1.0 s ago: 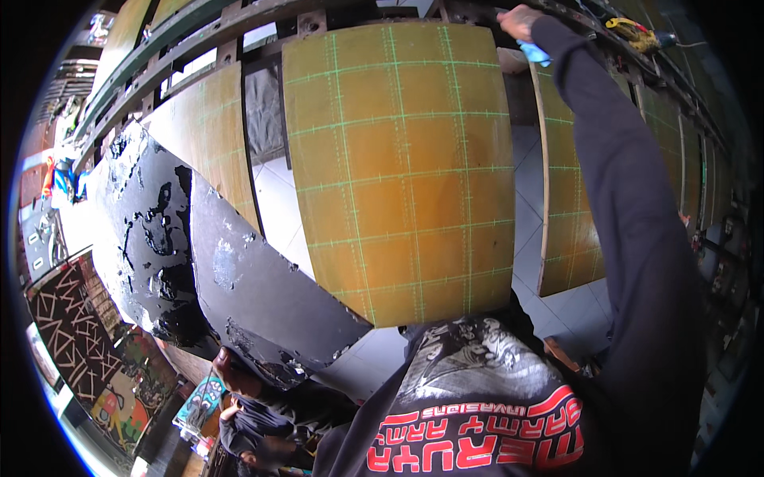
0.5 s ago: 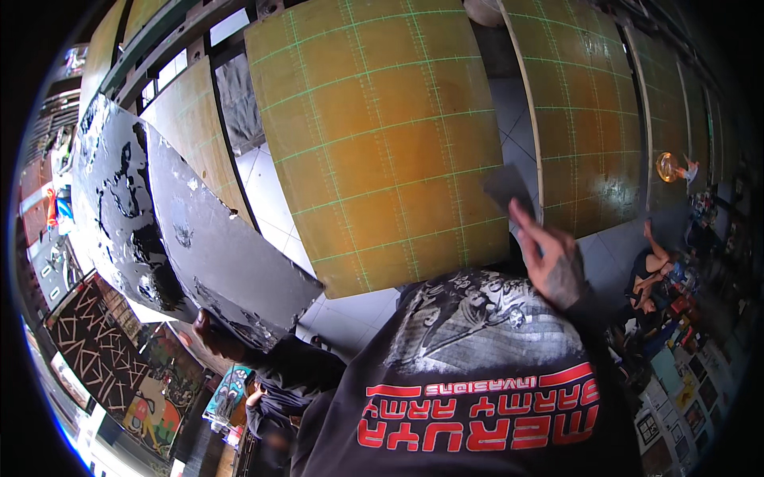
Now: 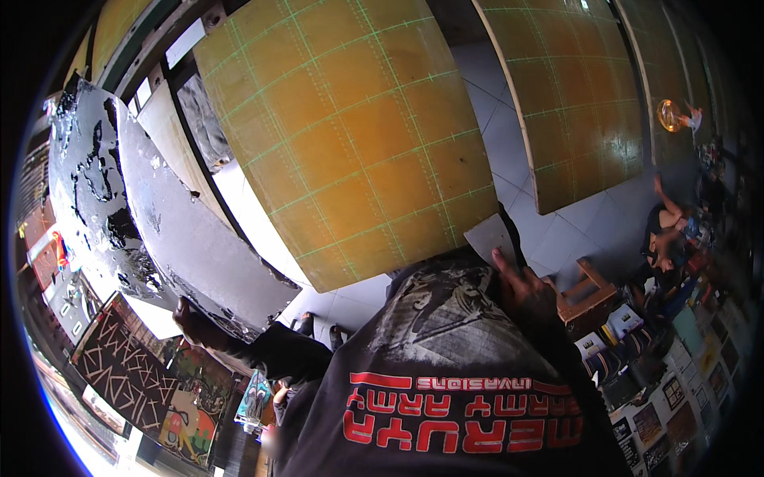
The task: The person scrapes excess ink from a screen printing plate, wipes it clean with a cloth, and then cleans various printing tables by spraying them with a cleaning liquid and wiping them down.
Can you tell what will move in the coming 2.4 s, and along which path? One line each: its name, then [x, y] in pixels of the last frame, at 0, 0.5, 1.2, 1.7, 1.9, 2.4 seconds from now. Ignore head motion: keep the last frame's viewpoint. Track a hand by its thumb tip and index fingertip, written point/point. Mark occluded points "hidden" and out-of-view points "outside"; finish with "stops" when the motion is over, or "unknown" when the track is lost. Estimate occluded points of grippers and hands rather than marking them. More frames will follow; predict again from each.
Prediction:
ink-stained gray plate: [141, 215] [144, 191] [155, 216] [183, 251] [180, 271] [173, 140]
gray scraper: [491, 241] [476, 233] [429, 74] outside outside [521, 160]
light blue cloth: hidden hidden hidden outside [460, 5] [526, 242]
left hand: [203, 295]/[185, 298] [193, 270]/[172, 280] [213, 288]/[197, 289] [239, 323]/[230, 316] [242, 338]/[234, 328] [206, 232]/[210, 213]
right hand: [507, 280]/[500, 253] [485, 275]/[482, 243] [454, 113]/[443, 86] outside outside [513, 196]/[512, 142]

